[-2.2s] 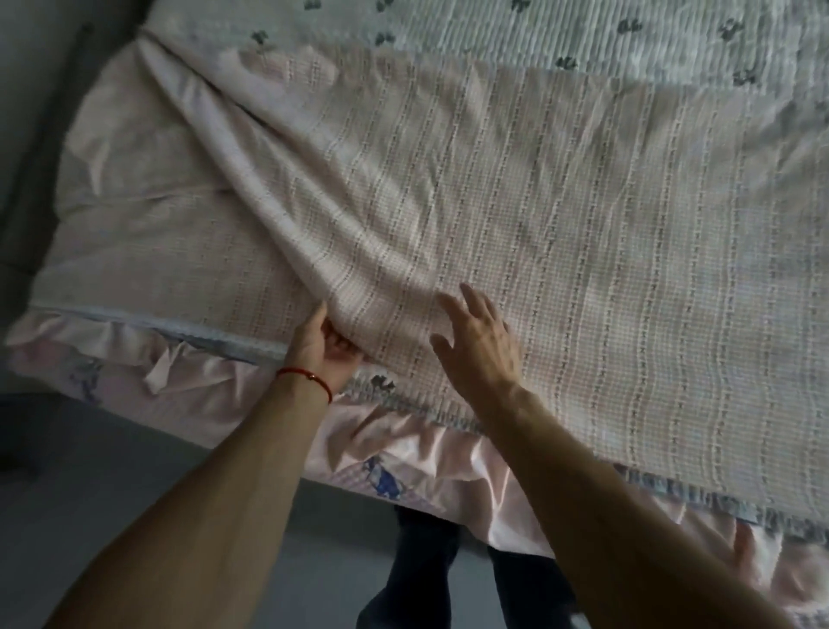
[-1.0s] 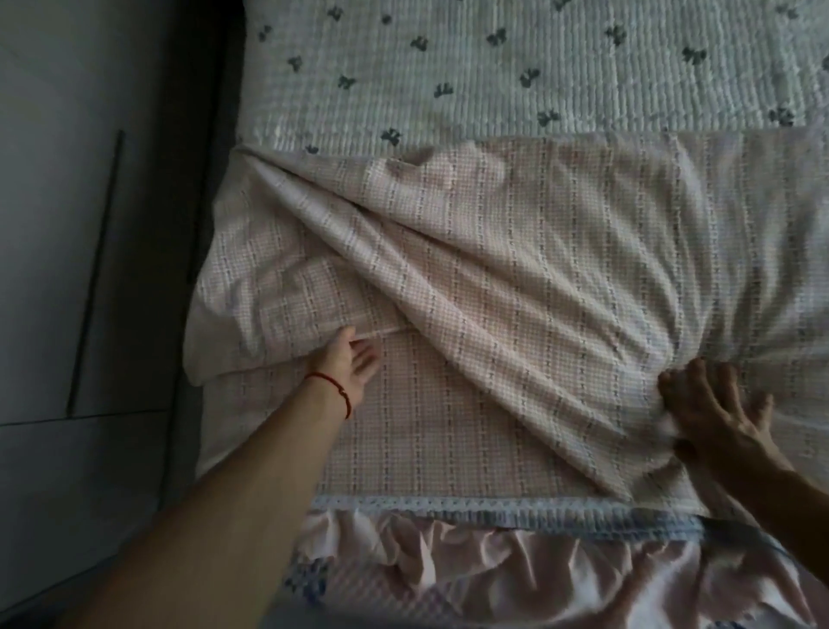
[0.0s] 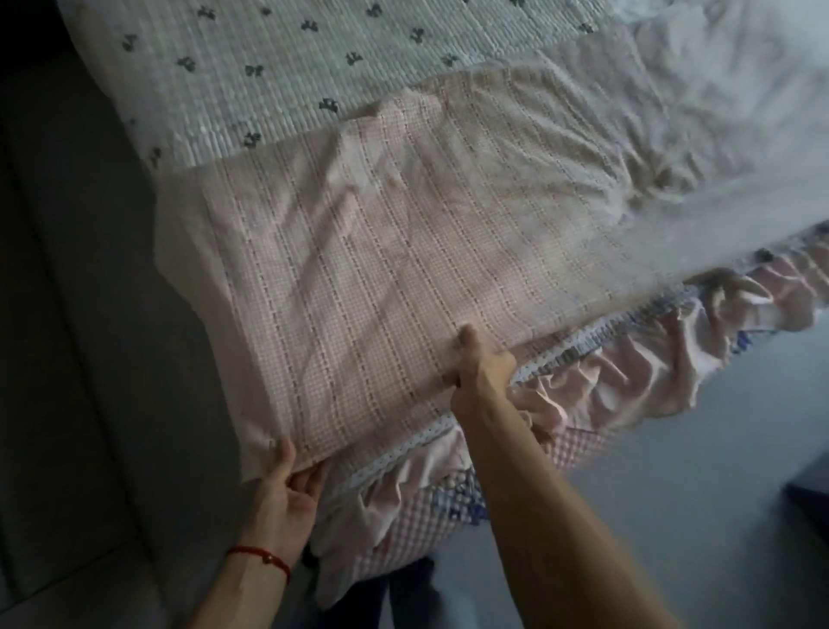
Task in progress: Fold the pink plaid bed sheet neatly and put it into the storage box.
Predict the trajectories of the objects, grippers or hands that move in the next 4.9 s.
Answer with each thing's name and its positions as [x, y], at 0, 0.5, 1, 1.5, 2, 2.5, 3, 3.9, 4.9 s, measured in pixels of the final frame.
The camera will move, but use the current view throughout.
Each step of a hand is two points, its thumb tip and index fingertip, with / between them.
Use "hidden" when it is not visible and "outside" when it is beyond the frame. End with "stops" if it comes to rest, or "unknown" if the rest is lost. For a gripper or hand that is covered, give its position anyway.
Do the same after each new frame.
pink plaid bed sheet: [466, 220] [461, 247] [472, 251] [486, 252] [496, 243] [499, 253] [446, 250] [421, 229] [357, 23]
left hand: [292, 435]/[310, 425] [317, 476]/[331, 477] [319, 488]/[326, 487] [322, 499]/[331, 502] [310, 447]/[286, 428] [346, 347]/[361, 279] [349, 352]/[368, 280] [232, 202]/[216, 185] [58, 1]/[7, 15]
right hand: [462, 329]/[465, 346] [433, 405]/[436, 412] [446, 402]/[467, 414] [420, 401]/[436, 401] [391, 440]/[387, 444] [385, 452]/[380, 459] [385, 447]/[389, 456] [329, 453]/[334, 472] [232, 497]/[200, 538]

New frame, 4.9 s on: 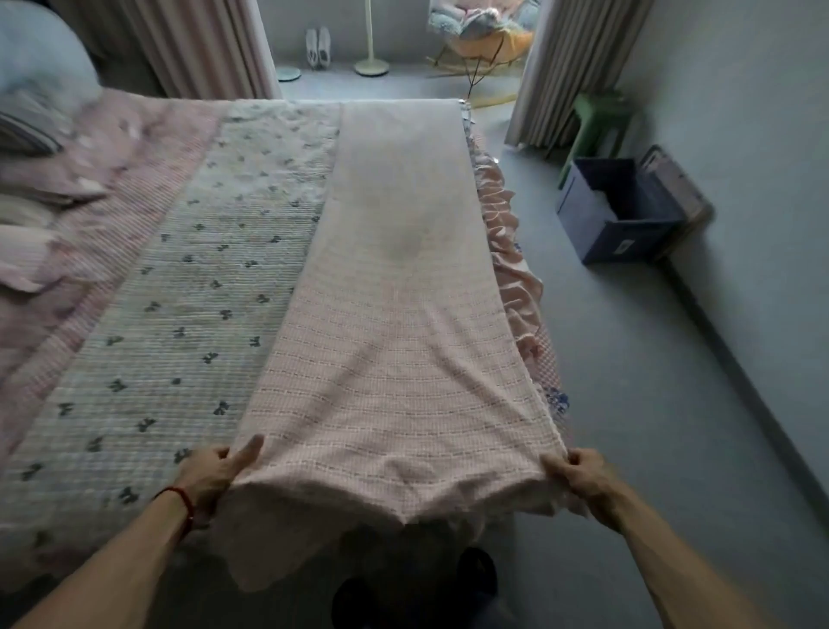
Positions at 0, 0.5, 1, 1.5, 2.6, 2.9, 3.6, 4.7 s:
pink plaid bed sheet: [395, 305] [386, 311] [385, 301] [403, 255] [401, 302] [400, 302] [403, 311] [401, 246]
left hand: [263, 438]/[244, 475] [244, 464]/[221, 491] [236, 484]/[231, 454] [266, 353]/[265, 354] [305, 314]/[299, 325] [319, 318]/[310, 309] [335, 364]/[332, 342] [293, 307]/[296, 297]
right hand: [541, 456]/[556, 474] [560, 471]/[556, 476] [554, 483]/[572, 473] [527, 348]/[533, 348] [484, 316]/[490, 309] [465, 315]/[476, 302] [466, 371]/[472, 348] [495, 299]/[509, 314]

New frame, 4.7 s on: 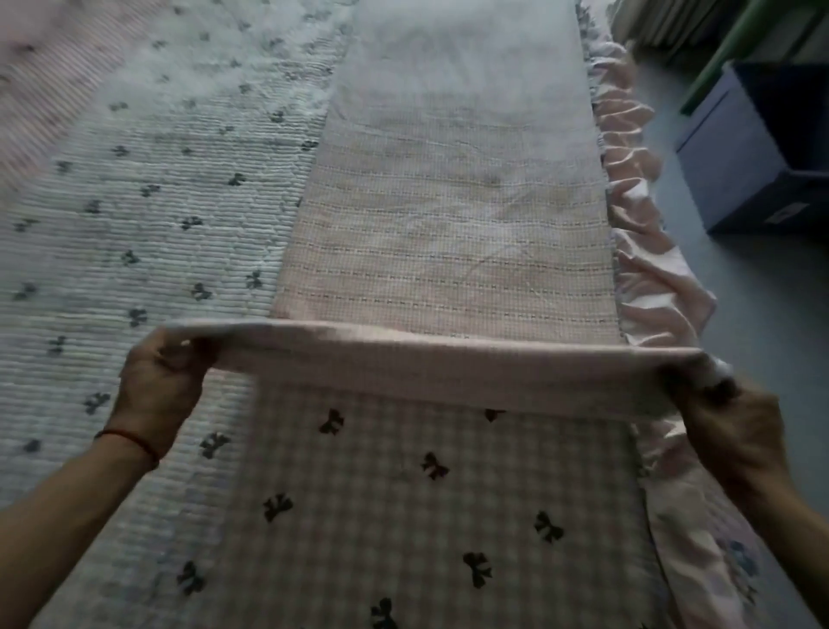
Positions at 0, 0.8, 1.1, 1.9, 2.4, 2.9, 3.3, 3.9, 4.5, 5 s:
pink plaid bed sheet: [453, 227] [454, 199] [457, 194] [478, 198] [477, 174] [460, 182] [474, 159] [459, 179] [452, 185] [505, 71]
left hand: [218, 343]/[220, 327] [291, 245]/[289, 261] [344, 235]/[336, 206] [365, 233]/[350, 210] [475, 247]/[443, 223] [474, 249]/[441, 223] [474, 242]/[442, 219] [457, 286]/[423, 290] [424, 320]/[432, 350] [457, 109]/[450, 119]
right hand: [658, 368]/[680, 399] [582, 255]/[594, 262] [541, 254]/[553, 211] [535, 268]/[552, 233] [521, 251]/[500, 215] [519, 261]/[496, 229] [534, 262]/[501, 230] [498, 250]/[458, 237] [501, 253]/[459, 235] [517, 112]/[487, 150]

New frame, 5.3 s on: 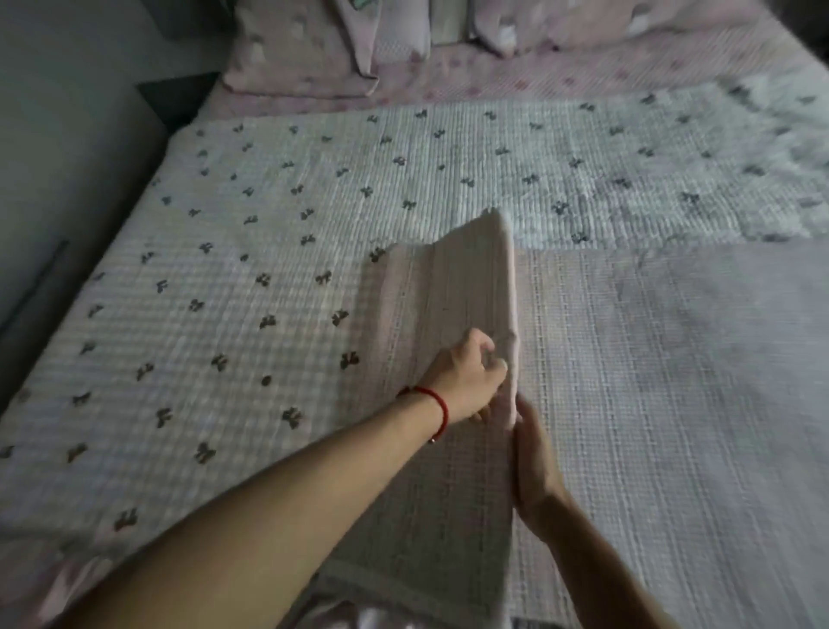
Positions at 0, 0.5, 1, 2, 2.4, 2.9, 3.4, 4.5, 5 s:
pink plaid bed sheet: [583, 415] [604, 432] [556, 378] [584, 426] [718, 434] outside outside [724, 368] [799, 424]
left hand: [502, 362]/[494, 353] [445, 502]/[439, 450] [397, 365]/[363, 357] [393, 433]/[355, 423] [516, 396]/[506, 402] [748, 512]/[717, 465] [604, 395]/[596, 353] [588, 282]/[573, 249] [597, 401]/[560, 367]
right hand: [519, 395]/[470, 397] [515, 482]/[514, 491] [510, 289]/[513, 315] [483, 497]/[497, 446] [563, 453]/[529, 438] [795, 535]/[786, 529] [757, 415]/[770, 425] [651, 285]/[672, 252] [736, 463]/[725, 411]

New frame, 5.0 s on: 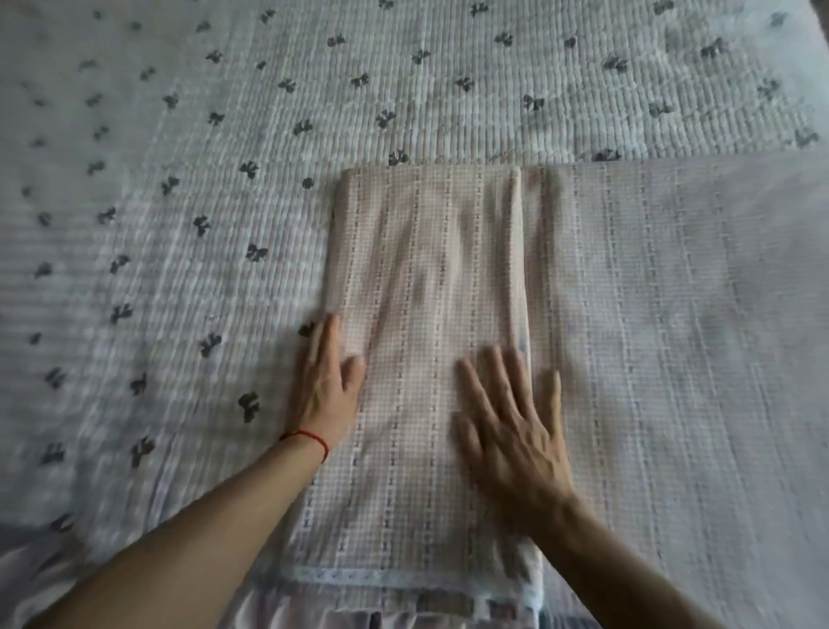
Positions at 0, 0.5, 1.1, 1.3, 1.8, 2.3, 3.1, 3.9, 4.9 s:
pink plaid bed sheet: [544, 376] [602, 396] outside [805, 394] [772, 361] [706, 320] [761, 392] hidden hidden
left hand: [360, 354]/[332, 317] [384, 320]/[372, 300] outside/[827, 266] [707, 384]/[688, 324] [611, 335]/[535, 299] [570, 274]/[513, 287] [556, 242]/[605, 235] unknown
right hand: [464, 418]/[472, 364] [528, 413]/[520, 366] outside [812, 441]/[820, 443] [780, 379]/[803, 373] [717, 271]/[755, 228] [575, 508]/[556, 422] unknown

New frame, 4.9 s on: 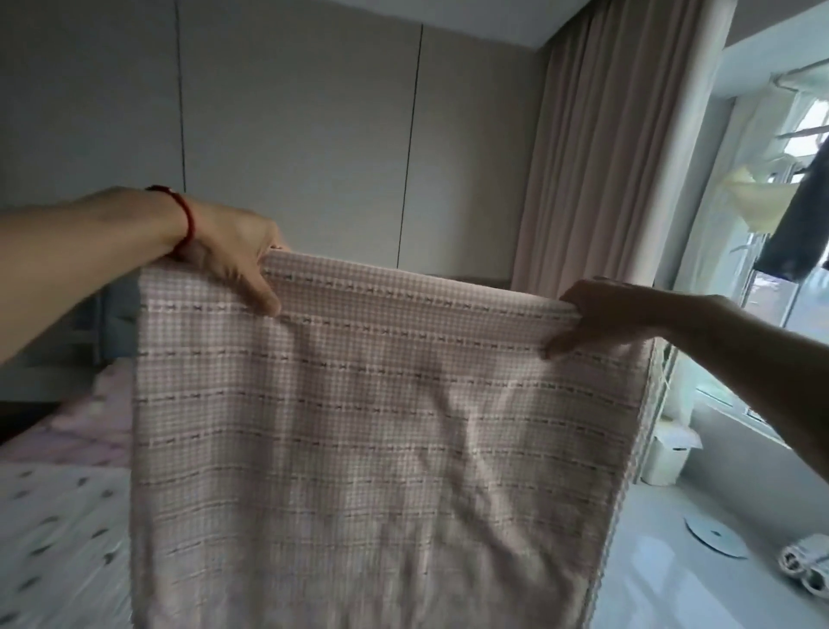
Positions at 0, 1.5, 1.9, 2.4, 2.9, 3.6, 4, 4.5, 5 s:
pink plaid bed sheet: [382, 447] [398, 581] outside outside outside outside outside outside outside
left hand: [268, 319]/[278, 302] [205, 587]/[217, 564] outside outside outside outside outside outside outside
right hand: [544, 358]/[573, 338] [543, 561]/[539, 550] outside outside outside outside outside outside outside

